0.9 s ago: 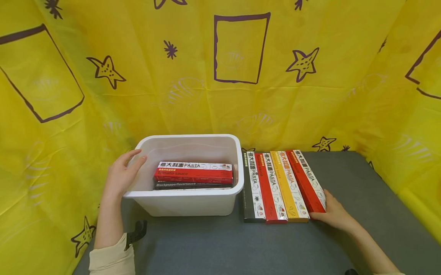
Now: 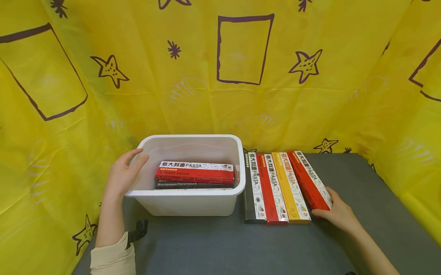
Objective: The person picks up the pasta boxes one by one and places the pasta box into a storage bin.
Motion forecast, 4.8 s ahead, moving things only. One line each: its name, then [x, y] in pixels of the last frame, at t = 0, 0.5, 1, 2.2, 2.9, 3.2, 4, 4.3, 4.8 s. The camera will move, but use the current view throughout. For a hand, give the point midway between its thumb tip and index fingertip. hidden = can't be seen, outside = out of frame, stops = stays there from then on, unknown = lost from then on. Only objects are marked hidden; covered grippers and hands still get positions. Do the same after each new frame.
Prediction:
red pasta box: [309, 180] [310, 178] [313, 175] [304, 159] [287, 144] [274, 141] [241, 140] [226, 146] [213, 167]
right hand: [320, 200] [322, 195] [326, 192] [319, 174] [305, 158] [294, 153] [264, 146] [251, 148] [227, 153]

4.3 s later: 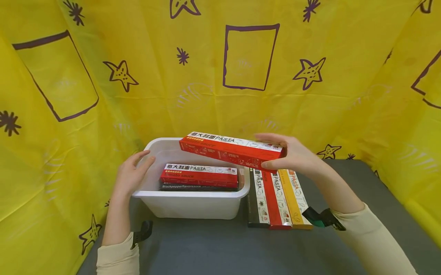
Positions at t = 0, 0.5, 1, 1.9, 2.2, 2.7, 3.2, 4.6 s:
red pasta box: [231, 149] [218, 169] [204, 177] [195, 187] stops
right hand: [256, 151] [232, 155] [210, 160] [262, 165] [279, 174] [294, 193] [298, 201] [296, 207]

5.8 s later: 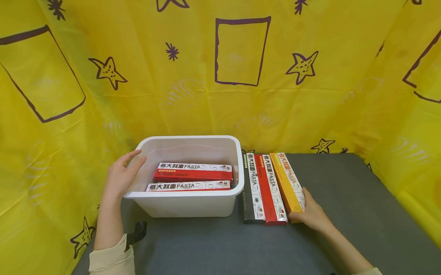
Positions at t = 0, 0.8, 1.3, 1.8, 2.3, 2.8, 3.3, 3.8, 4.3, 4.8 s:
yellow pasta box: [287, 181] [290, 179] [289, 175] [285, 170] [282, 164] [276, 156] [258, 149] [236, 151] [220, 160] [210, 172]
right hand: [295, 203] [299, 197] [299, 192] [296, 187] [294, 180] [290, 171] [275, 164] [258, 159] [247, 158] [232, 160]

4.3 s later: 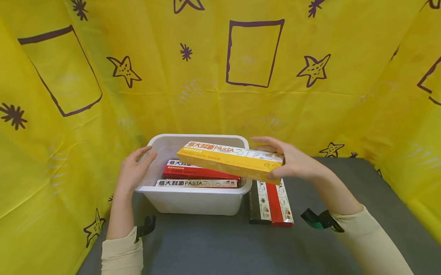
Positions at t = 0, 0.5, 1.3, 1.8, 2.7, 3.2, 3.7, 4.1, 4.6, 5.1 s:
yellow pasta box: [229, 158] [219, 170] [195, 181] stops
red pasta box: [278, 199] [278, 199] [278, 199] [278, 199] [278, 199] [278, 199] [282, 181] stops
right hand: [256, 157] [241, 159] [217, 159] [255, 160] [280, 192] [281, 200] [279, 205] [275, 208] [275, 207] [280, 206]

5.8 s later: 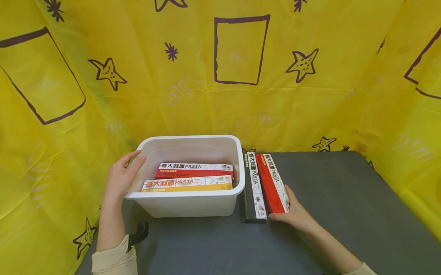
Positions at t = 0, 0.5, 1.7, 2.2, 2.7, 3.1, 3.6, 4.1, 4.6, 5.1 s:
red pasta box: [272, 183] [274, 180] [284, 162] [282, 151] [264, 142] [245, 140] [223, 142] [205, 150] [194, 161] [194, 164]
right hand: [276, 200] [280, 196] [296, 174] [296, 163] [283, 152] [267, 146] [244, 143] [223, 148] [206, 155] [220, 143]

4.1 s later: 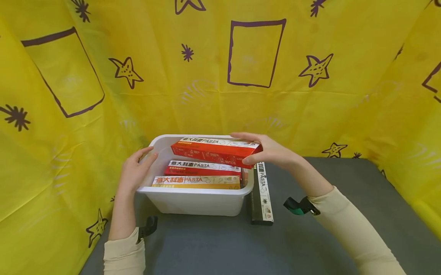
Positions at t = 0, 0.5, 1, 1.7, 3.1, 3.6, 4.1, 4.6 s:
red pasta box: [216, 149] [204, 160] stops
right hand: [234, 148] [217, 154] [230, 143] [258, 164] [262, 201] [258, 206] stops

